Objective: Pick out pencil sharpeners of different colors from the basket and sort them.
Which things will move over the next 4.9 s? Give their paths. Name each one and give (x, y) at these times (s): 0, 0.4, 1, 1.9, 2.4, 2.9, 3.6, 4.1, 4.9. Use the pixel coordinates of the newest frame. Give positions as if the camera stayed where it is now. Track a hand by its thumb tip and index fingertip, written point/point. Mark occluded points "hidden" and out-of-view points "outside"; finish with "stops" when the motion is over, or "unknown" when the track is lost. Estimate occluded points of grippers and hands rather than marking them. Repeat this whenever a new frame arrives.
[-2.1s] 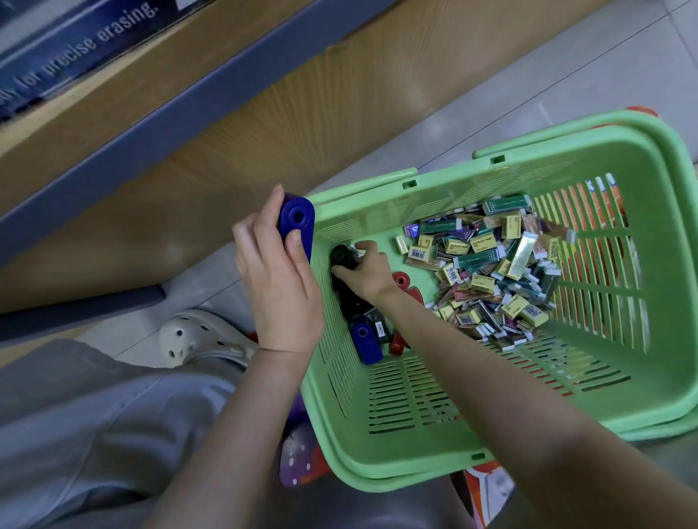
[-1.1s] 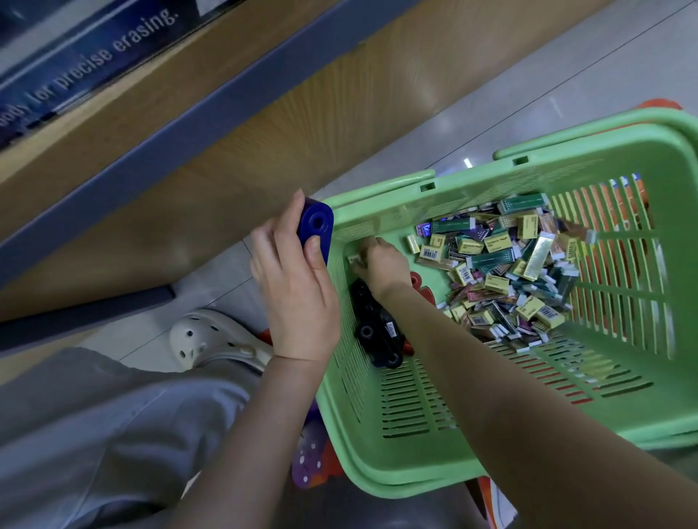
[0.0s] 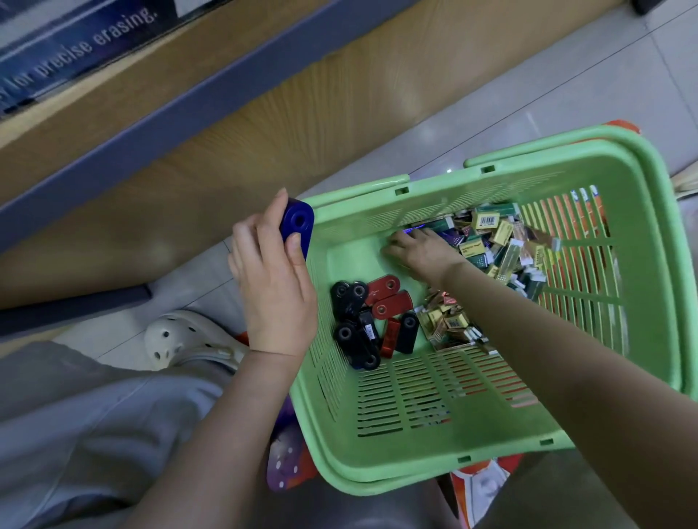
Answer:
green plastic basket: (485, 309) (486, 309) (478, 313) (479, 311) (438, 302) (415, 303) (408, 302) stops
blue pencil sharpener: (297, 227) (297, 227) (296, 225) (295, 226) (421, 249) stops
left hand: (284, 229)/(276, 190) (284, 231)/(275, 193) (284, 231)/(274, 190) (281, 230)/(272, 192) (419, 245)/(417, 209) (425, 276)/(406, 260) (454, 248)/(437, 244) (509, 317)/(516, 278) (429, 298)/(413, 281)
right hand: (418, 264)/(383, 242) (415, 263)/(401, 253) (426, 280)/(411, 243) (419, 271)/(400, 256) (490, 300)/(503, 238) (542, 281)/(529, 247) (642, 255)/(668, 207) (639, 254)/(658, 213) (638, 252)/(661, 213)

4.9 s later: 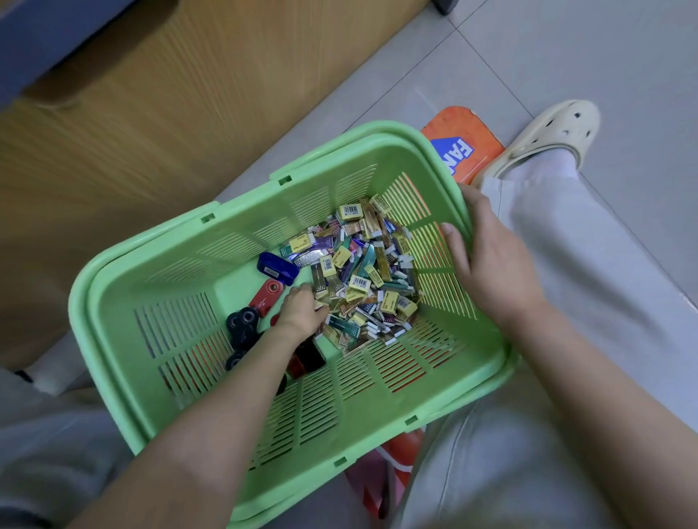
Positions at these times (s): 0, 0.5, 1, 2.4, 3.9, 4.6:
green plastic basket: (292, 316) (295, 313) (344, 316) (355, 305) (350, 308) (347, 310)
blue pencil sharpener: (278, 267) (278, 267) (278, 267) (273, 266) (253, 316) (253, 316)
left hand: (326, 306)/(309, 292) (399, 278)/(389, 246) (108, 279)/(98, 242) (118, 270)/(122, 238) stops
right hand: (442, 223)/(453, 185) (444, 223)/(455, 183) (327, 288)/(311, 255) (278, 285)/(281, 256) (305, 305)/(291, 279) (340, 311)/(312, 292)

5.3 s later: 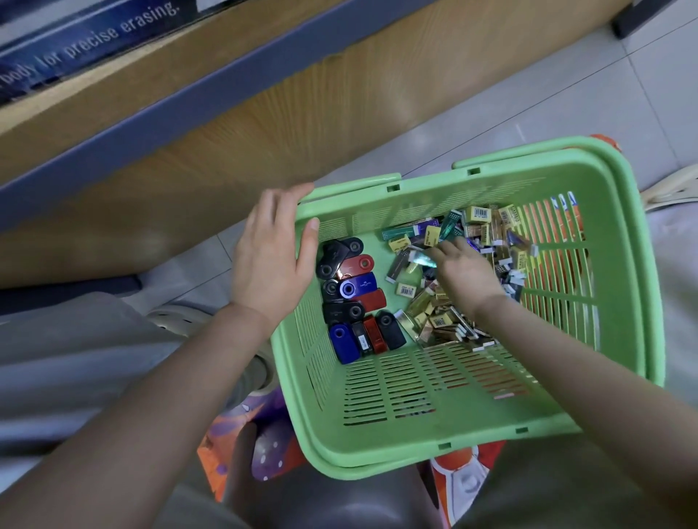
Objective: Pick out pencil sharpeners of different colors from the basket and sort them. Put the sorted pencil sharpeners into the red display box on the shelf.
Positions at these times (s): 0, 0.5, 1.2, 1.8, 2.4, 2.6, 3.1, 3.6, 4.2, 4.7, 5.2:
blue pencil sharpener: (358, 286) (358, 286) (358, 286) (358, 286) (358, 286) (358, 286) (342, 290) (341, 284) (214, 398) hidden hidden
black pencil sharpener: (342, 312) (342, 312) (342, 312) (341, 319) (275, 359) (215, 357) (216, 306) (176, 343) outside hidden hidden
left hand: (309, 215)/(304, 187) (308, 218)/(304, 188) (310, 217)/(306, 189) (308, 217)/(307, 188) (331, 266)/(330, 243) (276, 273)/(270, 229) (249, 260)/(272, 240) (237, 278)/(245, 282) (170, 397)/(131, 371) unknown
right hand: (448, 273)/(425, 250) (420, 323)/(389, 303) (386, 315)/(381, 275) (337, 325)/(356, 316) (311, 341)/(317, 281) (353, 301)/(358, 272) (346, 306)/(355, 275) (333, 299)/(342, 273) (210, 445)/(187, 344) unknown

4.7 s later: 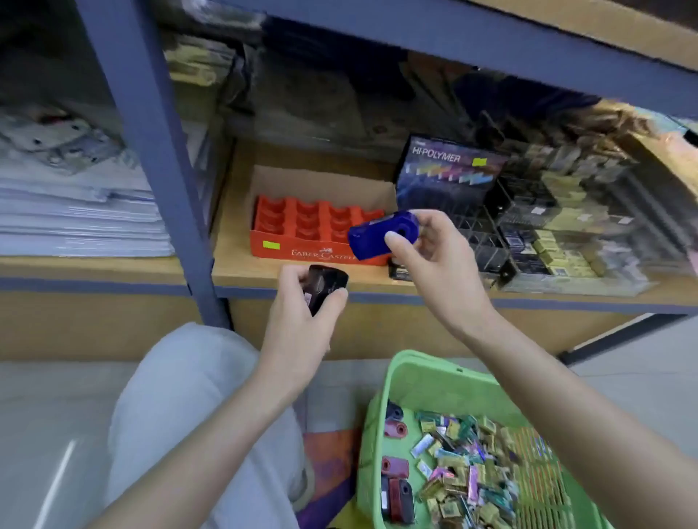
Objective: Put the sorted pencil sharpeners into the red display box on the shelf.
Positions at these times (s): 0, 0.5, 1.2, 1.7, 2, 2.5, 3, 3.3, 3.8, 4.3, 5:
green plastic basket: (474, 458) (474, 458) (474, 458) (474, 458) (474, 458) (474, 458) (474, 458) (474, 458) (489, 473) stops
blue pencil sharpener: (383, 235) (274, 190) stops
black pencil sharpener: (324, 287) (239, 256) (250, 247) (287, 248) (315, 186) (307, 195) stops
red pencil sharpener: (399, 492) (399, 492) (399, 492) (399, 492) (399, 492) (399, 492) (399, 492) (399, 492) (399, 492) (393, 487) (410, 441)
left hand: (341, 284)/(324, 279) (252, 250)/(233, 247) (251, 242)/(242, 230) (275, 214)/(275, 190) (276, 252)/(283, 216) (278, 260)/(287, 220) (277, 267)/(287, 236) (372, 348)/(375, 339) (397, 370)/(394, 344) (395, 373)/(393, 350) (405, 392)/(409, 375)
right hand: (386, 234)/(393, 220) (279, 183)/(278, 163) (270, 182)/(265, 168) (286, 245)/(268, 209) (315, 176)/(329, 165) (308, 193)/(304, 174) (314, 199)/(322, 165) (430, 318)/(430, 310) (406, 485)/(406, 455) (381, 499)/(384, 470) (412, 444)/(416, 426)

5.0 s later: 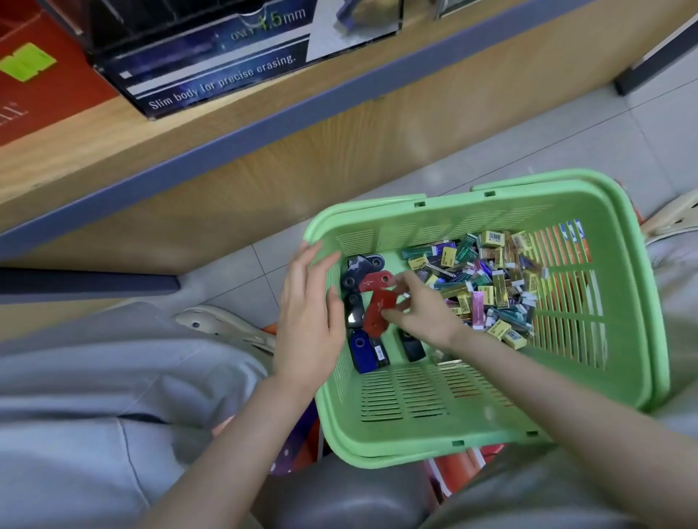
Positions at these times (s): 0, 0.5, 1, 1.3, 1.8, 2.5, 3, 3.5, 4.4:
green plastic basket: (485, 316) (470, 310) stops
red pencil sharpener: (378, 313) (331, 282) (308, 285) (326, 301) (288, 330) outside outside outside outside
red pencil sharpener: (384, 316) (384, 316) (381, 316) (378, 317) (369, 293) outside outside outside outside
left hand: (330, 283)/(336, 251) (347, 274)/(337, 244) (325, 277)/(317, 260) (346, 287)/(336, 271) (308, 317)/(307, 296) outside outside outside outside
right hand: (383, 313)/(385, 289) (387, 271)/(383, 267) (379, 325)/(389, 306) (375, 326)/(387, 312) (355, 297)/(369, 267) unknown

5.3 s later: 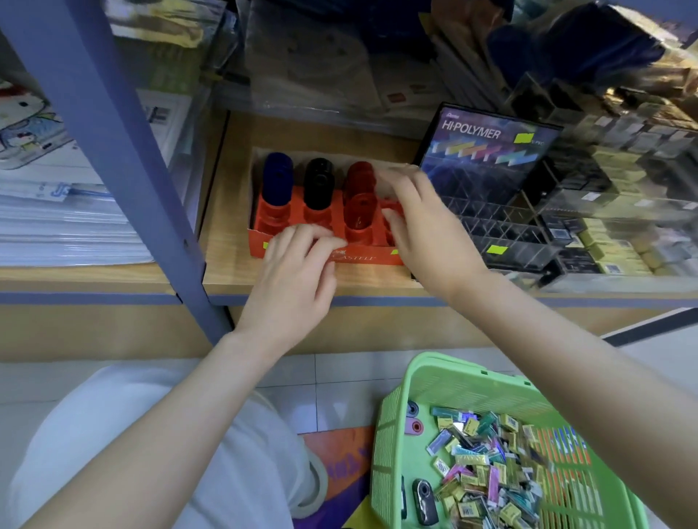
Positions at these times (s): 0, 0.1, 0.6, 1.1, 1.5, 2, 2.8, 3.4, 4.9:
green plastic basket: (499, 458) (499, 458) (499, 458) (519, 477) (520, 481) (509, 470) stops
red pencil sharpener: (413, 426) (413, 426) (413, 426) (413, 426) (413, 426) (409, 430) (402, 435) (447, 419) (361, 223)
black pencil sharpener with barcode: (400, 496) (400, 496) (400, 496) (394, 485) (422, 458) (448, 391) (413, 365) (400, 408) (313, 246)
left hand: (326, 260)/(335, 243) (332, 282)/(343, 265) (428, 382)/(431, 347) (432, 371)/(431, 345) (428, 371)/(430, 347) (464, 400)/(446, 386) (410, 368)/(412, 365) (404, 408)/(400, 402) (339, 242)/(322, 235)
right hand: (383, 207)/(375, 168) (419, 236)/(415, 207) (450, 471)/(437, 446) (382, 493)/(392, 467) (411, 456)/(414, 442) (464, 384)/(441, 388) (391, 441)/(400, 439) (450, 419)/(445, 413) (354, 219)/(357, 194)

